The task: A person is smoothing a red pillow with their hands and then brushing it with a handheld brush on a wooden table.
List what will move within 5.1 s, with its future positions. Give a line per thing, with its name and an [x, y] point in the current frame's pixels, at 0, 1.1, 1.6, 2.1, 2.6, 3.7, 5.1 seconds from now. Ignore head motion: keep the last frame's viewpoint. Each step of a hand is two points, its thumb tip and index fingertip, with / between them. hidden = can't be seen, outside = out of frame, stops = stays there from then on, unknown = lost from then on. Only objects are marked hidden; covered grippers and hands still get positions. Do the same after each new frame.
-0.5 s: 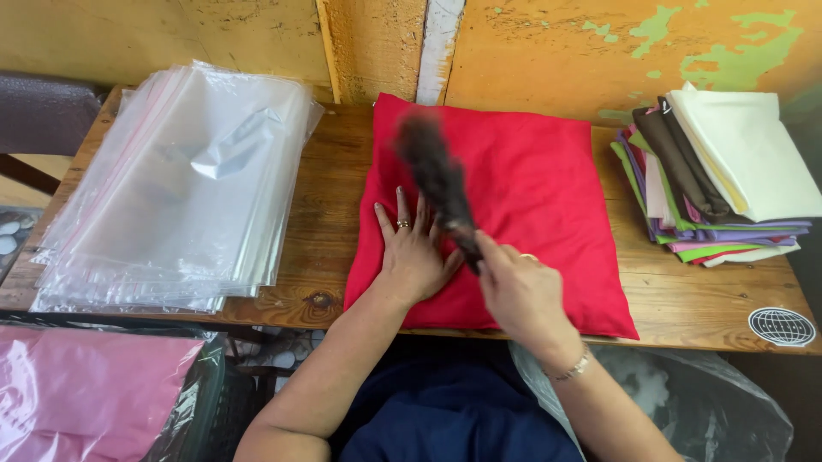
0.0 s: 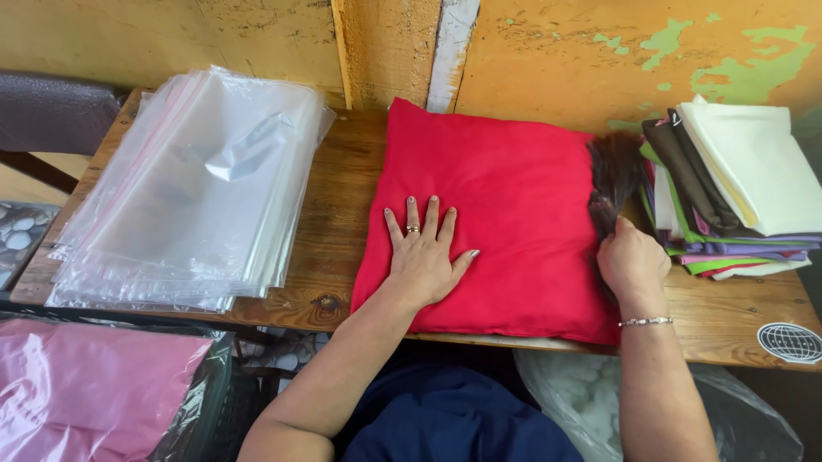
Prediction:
dark brown handheld brush: [611, 213] [452, 241] [593, 214] [612, 225] [629, 233] stops
left hand: [473, 253]/[450, 211] [457, 252]/[442, 215] [475, 245]/[447, 206] [470, 246]/[445, 207] [466, 254]/[443, 222] [462, 268]/[433, 232] [417, 241]/[428, 212]
right hand: [609, 238]/[614, 224] [491, 296]/[482, 264] [589, 274]/[602, 244] [622, 267]/[620, 270] [575, 241]/[595, 228] [556, 244]/[573, 232] [558, 246]/[575, 232]

